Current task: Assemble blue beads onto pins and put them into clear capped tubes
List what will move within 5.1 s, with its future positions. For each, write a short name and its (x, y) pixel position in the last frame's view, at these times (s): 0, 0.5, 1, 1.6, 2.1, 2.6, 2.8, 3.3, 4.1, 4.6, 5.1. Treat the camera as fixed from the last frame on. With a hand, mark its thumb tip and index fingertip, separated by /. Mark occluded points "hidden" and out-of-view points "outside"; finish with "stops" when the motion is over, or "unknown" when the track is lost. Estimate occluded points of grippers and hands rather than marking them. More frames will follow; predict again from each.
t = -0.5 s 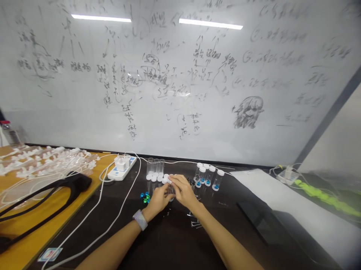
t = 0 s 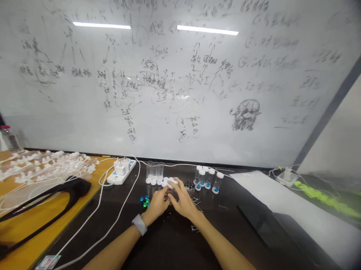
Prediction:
clear plastic tube: (170, 191) (209, 179) (205, 182) stops
white tube cap: (172, 182) (211, 171) (208, 173) stops
shiny blue bead: hidden hidden hidden hidden (166, 201) (170, 196) (171, 195) (173, 197) (174, 198) (169, 193) (170, 192)
left hand: (171, 197)/(174, 191) (171, 189)/(170, 188) (157, 191)/(157, 192) (153, 208)/(155, 203) (168, 205)/(170, 201) (173, 198)/(174, 195) (175, 198)/(174, 192) (177, 200)/(176, 195) (178, 202)/(177, 197) (173, 194)/(171, 190) (173, 195)/(171, 190)
right hand: (171, 193)/(168, 181) (207, 176)/(212, 168) (204, 176)/(207, 168) (198, 179)/(194, 177) (193, 193)/(193, 195) (191, 184)/(190, 188) (187, 180)/(186, 179) (180, 184)/(179, 184) (178, 186)/(175, 183) (174, 213)/(172, 214) (176, 202)/(174, 205)

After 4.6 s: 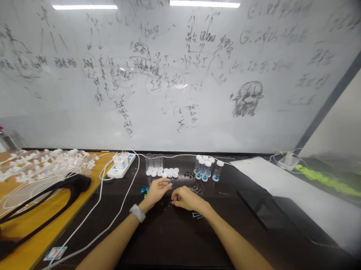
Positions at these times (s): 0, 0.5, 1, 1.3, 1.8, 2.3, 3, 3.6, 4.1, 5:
thin metal hex key: hidden hidden hidden hidden hidden hidden (191, 196) (181, 184) (176, 181) hidden
right hand: (175, 202)/(173, 203) (177, 192)/(174, 195) (174, 180)/(171, 181) (173, 181)/(171, 182) (174, 182)/(173, 185) (176, 185)/(175, 188) (190, 196)/(189, 196) (184, 185)/(182, 185) (176, 178)/(177, 179) (178, 184)/(178, 186)

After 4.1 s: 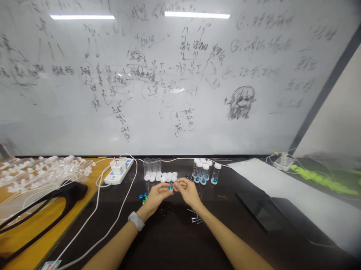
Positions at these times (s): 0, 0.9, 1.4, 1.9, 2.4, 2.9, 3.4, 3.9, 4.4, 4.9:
thin metal hex key: (174, 185) hidden hidden hidden hidden hidden hidden (173, 191) (172, 191) (175, 196)
right hand: (175, 183)/(176, 183) (176, 189)/(176, 191) (176, 189)/(174, 192) (175, 190)/(175, 193) (175, 190)/(176, 193) (176, 190)/(175, 193) (176, 190)/(175, 192) (175, 189)/(175, 192) (174, 188)/(173, 184) (179, 193)/(178, 196)

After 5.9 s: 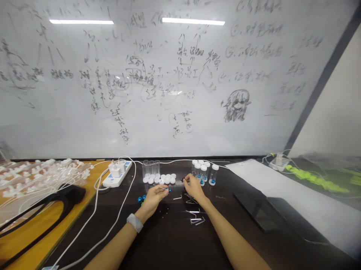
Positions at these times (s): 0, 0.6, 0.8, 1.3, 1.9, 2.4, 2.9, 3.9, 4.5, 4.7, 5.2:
small black pin: (183, 180) (170, 185) (171, 186) stops
right hand: (184, 180)/(184, 180) (171, 188)/(169, 184) (171, 188)/(171, 188) (171, 188)/(173, 185) (170, 188)/(170, 183) (172, 185)/(170, 188) (174, 183)/(174, 195) (176, 185)/(175, 193) (175, 187)/(174, 188) (176, 186)/(175, 190) (175, 189)/(174, 185)

